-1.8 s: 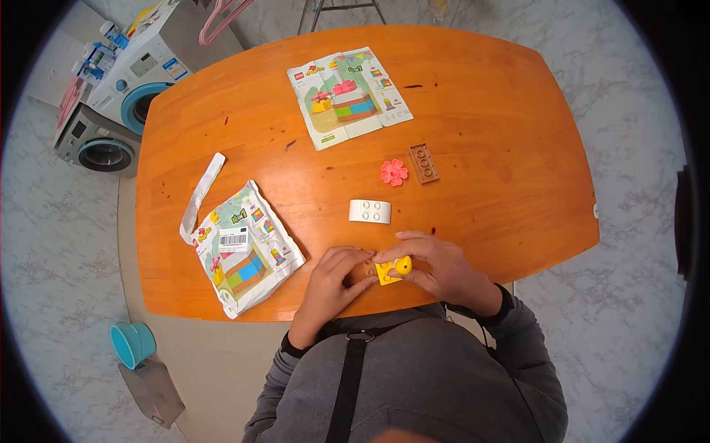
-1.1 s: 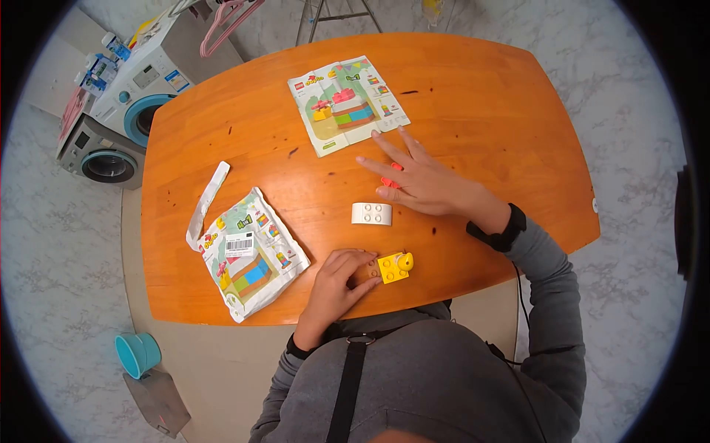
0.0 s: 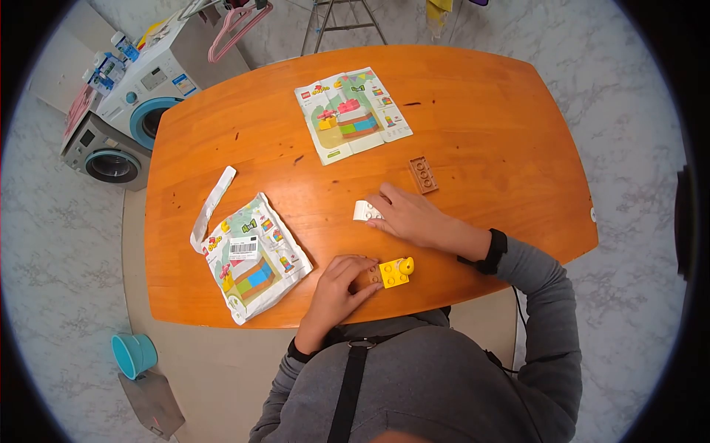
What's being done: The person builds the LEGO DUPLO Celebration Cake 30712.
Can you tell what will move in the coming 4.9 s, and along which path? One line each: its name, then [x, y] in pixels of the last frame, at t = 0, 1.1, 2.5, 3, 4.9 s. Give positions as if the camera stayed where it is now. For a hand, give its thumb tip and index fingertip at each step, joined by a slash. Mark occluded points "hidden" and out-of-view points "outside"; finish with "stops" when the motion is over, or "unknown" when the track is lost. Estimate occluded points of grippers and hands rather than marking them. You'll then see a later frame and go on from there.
pink flower piece: hidden [376, 216] [366, 204] [361, 216] [377, 209]
right hand: [372, 223]/[372, 200] [374, 223]/[374, 207] [364, 221]/[348, 193] [362, 227]/[352, 211] [378, 223]/[366, 199]

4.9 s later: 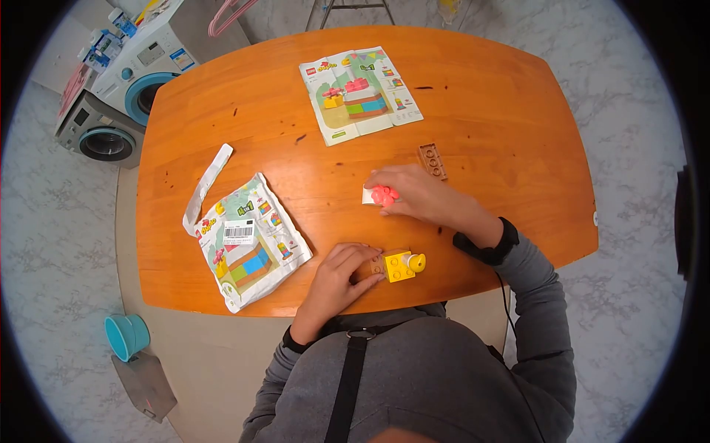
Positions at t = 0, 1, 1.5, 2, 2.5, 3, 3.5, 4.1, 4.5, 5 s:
yellow-topped brick tower with candle: hidden [389, 270] [351, 171] stops
pink flower piece: [384, 196] [399, 188] [411, 175] [411, 175] [411, 175] [411, 175] [411, 175] [400, 198] [385, 218] [402, 223]
white curved brick: [372, 196] [387, 185] [406, 181] [406, 181] [406, 181] [406, 181] [406, 181] [384, 200] [378, 214] [390, 226]
brown flat plate: [433, 162] [433, 162] [436, 164] [438, 167] [446, 170] [441, 224] [403, 231] [402, 236] hidden hidden
right hand: [384, 211]/[372, 185] [400, 195]/[395, 175] [426, 177]/[425, 149] [437, 184]/[438, 155] [443, 193]/[441, 175] [458, 236]/[444, 220] [419, 227]/[404, 220] [401, 214]/[383, 196] [397, 233]/[381, 221] [406, 238]/[386, 221]

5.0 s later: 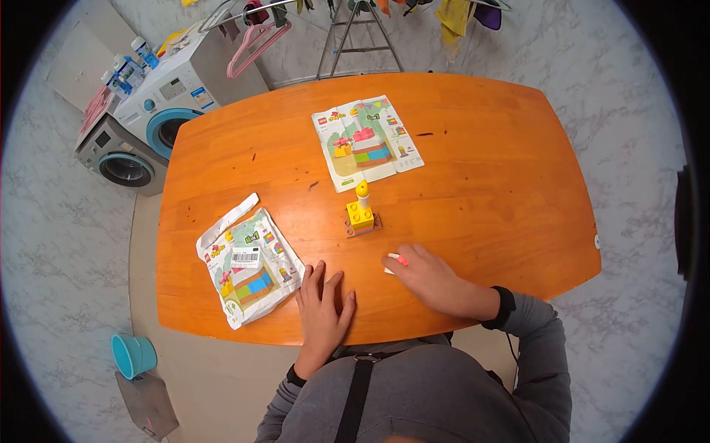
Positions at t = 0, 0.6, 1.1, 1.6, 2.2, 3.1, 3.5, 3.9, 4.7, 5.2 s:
pink flower piece: [402, 260] [391, 298] [397, 297] [396, 293] [398, 289] [442, 196] stops
white curved brick: [392, 264] [382, 297] [386, 298] [387, 296] [386, 295] [432, 198] [438, 203] stops
left hand: [351, 293]/[338, 271] [388, 307]/[378, 283] [386, 305]/[379, 283] [389, 306]/[380, 283] [391, 304]/[380, 281] [390, 306]/[381, 285] [387, 303]/[380, 284] [382, 300]/[378, 287] [253, 347]/[242, 346] [328, 377]/[330, 369]
right hand: [406, 274]/[387, 259] [403, 297]/[383, 281] [404, 294]/[391, 284] [401, 293]/[390, 280] [400, 296]/[392, 279] [432, 210]/[442, 187] [435, 222]/[449, 171] [424, 286]/[424, 258] [495, 281]/[493, 279] [507, 285]/[504, 285]

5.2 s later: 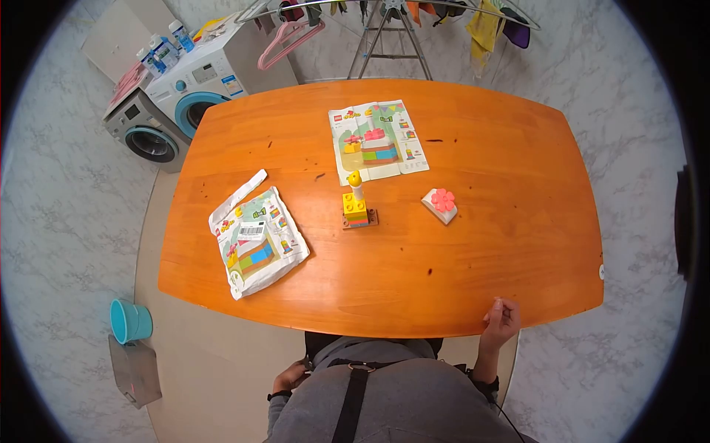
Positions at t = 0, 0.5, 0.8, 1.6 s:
left hand: [311, 367]/[315, 360] [309, 391]/[310, 383] [306, 392]/[307, 384] [297, 403]/[296, 393]
right hand: [497, 297]/[494, 297] [514, 294]/[509, 297] [515, 294]/[509, 297] [514, 298]/[508, 305]

